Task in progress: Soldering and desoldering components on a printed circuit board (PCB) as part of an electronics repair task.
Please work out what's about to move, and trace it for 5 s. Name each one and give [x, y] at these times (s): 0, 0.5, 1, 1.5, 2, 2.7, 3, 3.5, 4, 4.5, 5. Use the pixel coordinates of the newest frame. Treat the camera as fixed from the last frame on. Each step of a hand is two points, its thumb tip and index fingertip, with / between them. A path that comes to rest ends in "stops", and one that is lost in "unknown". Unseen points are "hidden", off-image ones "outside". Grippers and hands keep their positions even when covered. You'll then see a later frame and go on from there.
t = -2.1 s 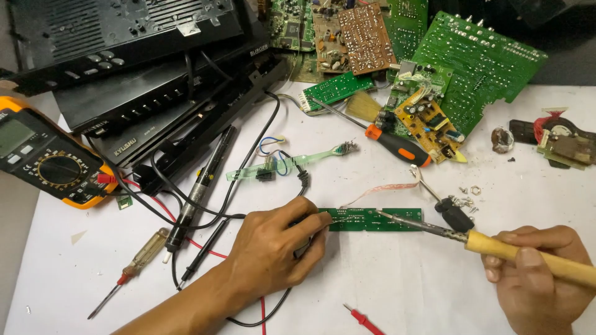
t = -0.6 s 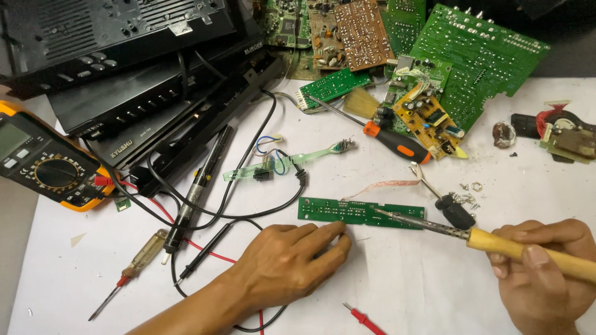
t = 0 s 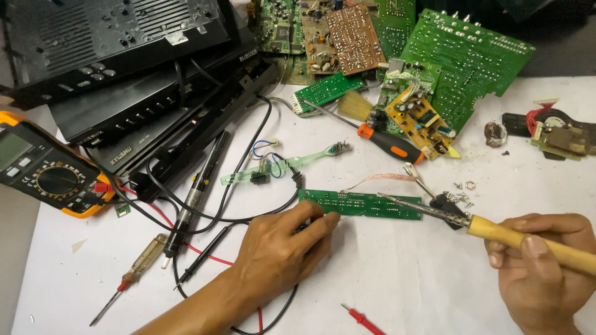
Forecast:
wooden-handled soldering iron: [479, 227] [487, 235] [479, 230] [482, 225] [475, 230] [462, 239] [471, 237] [464, 246] [460, 251] [454, 254] [450, 253]
small spool of solder wire: [312, 239] [305, 248] [309, 247] [328, 222] [303, 221] [336, 215] stops
left hand: [330, 225]/[332, 219] [324, 225]/[328, 221] [325, 225]/[325, 225] [324, 227]/[324, 225] [322, 213]/[325, 214] [324, 219]/[326, 222] [328, 220]/[328, 224] [323, 214]/[323, 222] stops
right hand: [528, 240]/[527, 233] [540, 246]/[537, 240] [531, 236]/[529, 232] [533, 234]/[530, 228] [524, 240]/[522, 233] [498, 246]/[514, 244] [513, 254]/[510, 242] [492, 267]/[490, 251] [505, 264]/[484, 270] [507, 300]/[496, 263] [507, 290]/[484, 260]

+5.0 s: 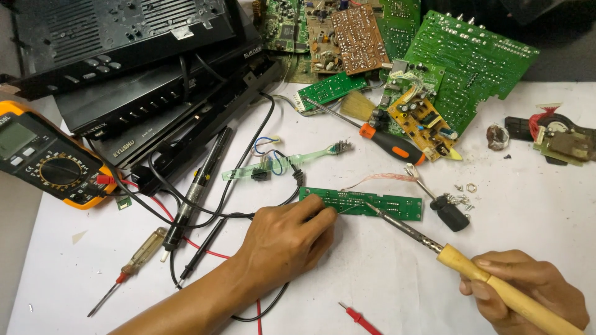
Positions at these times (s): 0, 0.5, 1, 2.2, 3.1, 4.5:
small spool of solder wire: [337, 214] [338, 214] [338, 213] [337, 214] [337, 214] [308, 234]
right hand: [507, 296]/[484, 266] [476, 296]/[488, 270] [501, 298]/[481, 266] [511, 310]/[494, 269] [490, 295]/[490, 274] [494, 294]/[488, 265]

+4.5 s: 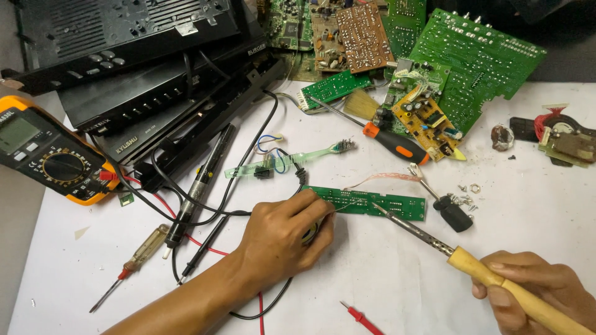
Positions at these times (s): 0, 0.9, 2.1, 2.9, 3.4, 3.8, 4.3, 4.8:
wooden-handled soldering iron: [461, 260] [448, 260] [445, 258] [445, 258] [446, 261] [443, 258] [440, 262] [457, 262]
small spool of solder wire: [311, 233] [333, 212] [337, 213] [337, 212] [308, 232] [310, 236] [311, 236] [297, 231]
left hand: [329, 213]/[330, 214] [322, 217]/[317, 222] [324, 217]/[323, 222] [325, 219]/[324, 222] [318, 213]/[315, 219] [319, 215]/[318, 220] [319, 216]/[318, 221] [307, 214]/[307, 213]
right hand: [497, 294]/[491, 265] [478, 281]/[489, 275] [474, 279]/[486, 274] [471, 277]/[482, 276] [476, 283]/[484, 276] [472, 280]/[484, 275] [469, 286]/[482, 281] [493, 292]/[499, 275]

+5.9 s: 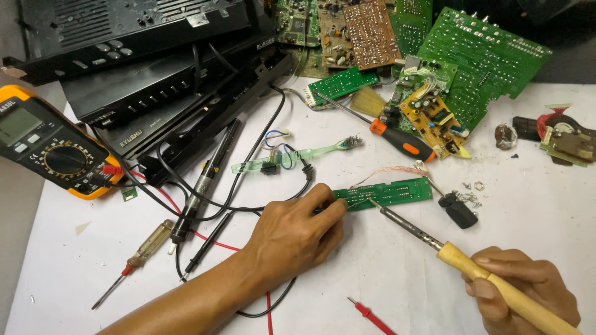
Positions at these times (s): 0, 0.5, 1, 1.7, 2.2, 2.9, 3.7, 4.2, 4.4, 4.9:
right hand: [481, 275]/[489, 270] [477, 276]/[487, 271] [475, 279]/[487, 272] [477, 278]/[489, 270] [495, 287]/[498, 266] [476, 273]/[490, 268] [474, 271]/[486, 266] [476, 273]/[487, 269] [477, 273]/[489, 267] [487, 278]/[487, 260]

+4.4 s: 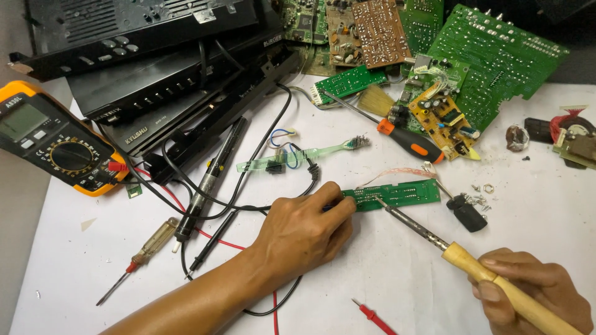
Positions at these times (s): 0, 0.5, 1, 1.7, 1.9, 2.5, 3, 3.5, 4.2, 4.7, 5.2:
wooden-handled soldering iron: [454, 255] [462, 255] [462, 254] [459, 254] [458, 254] [457, 255] [478, 252] [553, 240] [535, 240] [536, 237] [530, 237]
small spool of solder wire: [356, 205] [354, 203] [357, 205] [358, 205] [358, 204] [359, 203] [326, 225] [290, 217] [302, 222] [301, 213] [309, 220]
left hand: [344, 213]/[343, 210] [345, 210]/[341, 212] [346, 211]/[344, 211] [346, 212]/[347, 207] [348, 212]/[347, 208] [346, 213]/[346, 207] [346, 201]/[348, 202] [316, 198]/[318, 193] [324, 202]/[328, 195] [332, 212]/[333, 210] [330, 216]/[335, 214]
right hand: [485, 277]/[498, 271] [495, 282]/[495, 264] [495, 277]/[506, 270] [491, 280]/[503, 270] [490, 280]/[503, 268] [488, 276]/[502, 269] [517, 263]/[504, 282] outside/[577, 258] [551, 249]/[533, 283] [545, 244]/[533, 279] [531, 252]/[528, 284]

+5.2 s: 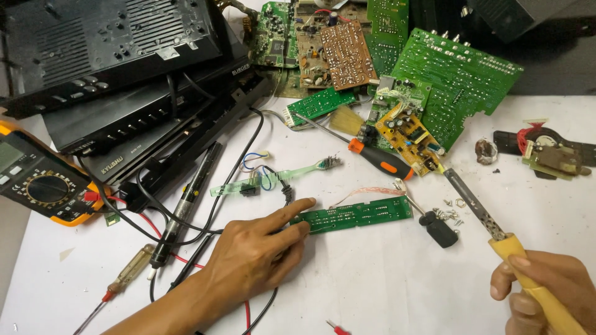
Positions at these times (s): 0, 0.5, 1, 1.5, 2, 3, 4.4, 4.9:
wooden-handled soldering iron: [508, 248] [507, 246] [509, 244] [527, 237] [545, 237] [529, 239] [504, 246] [524, 256]
long narrow green circuit board: [352, 215] [351, 221] [351, 222] [353, 221] [350, 238] stops
small spool of solder wire: [277, 242] [275, 242] [272, 242] [300, 217] [299, 229] [294, 226] [275, 245] [301, 225]
left hand: [299, 237]/[304, 235] [305, 238]/[303, 236] [297, 221]/[304, 200] [324, 249]/[313, 215] [320, 252]/[314, 225] [324, 253]/[316, 223] [295, 229]/[291, 225] [299, 226]/[298, 218]
right hand: [509, 264]/[507, 296] [513, 296]/[504, 267] [509, 249]/[510, 288] [540, 284]/[524, 254] [550, 300]/[517, 256] [522, 290]/[513, 260] [526, 298]/[515, 258] [552, 271]/[500, 286]

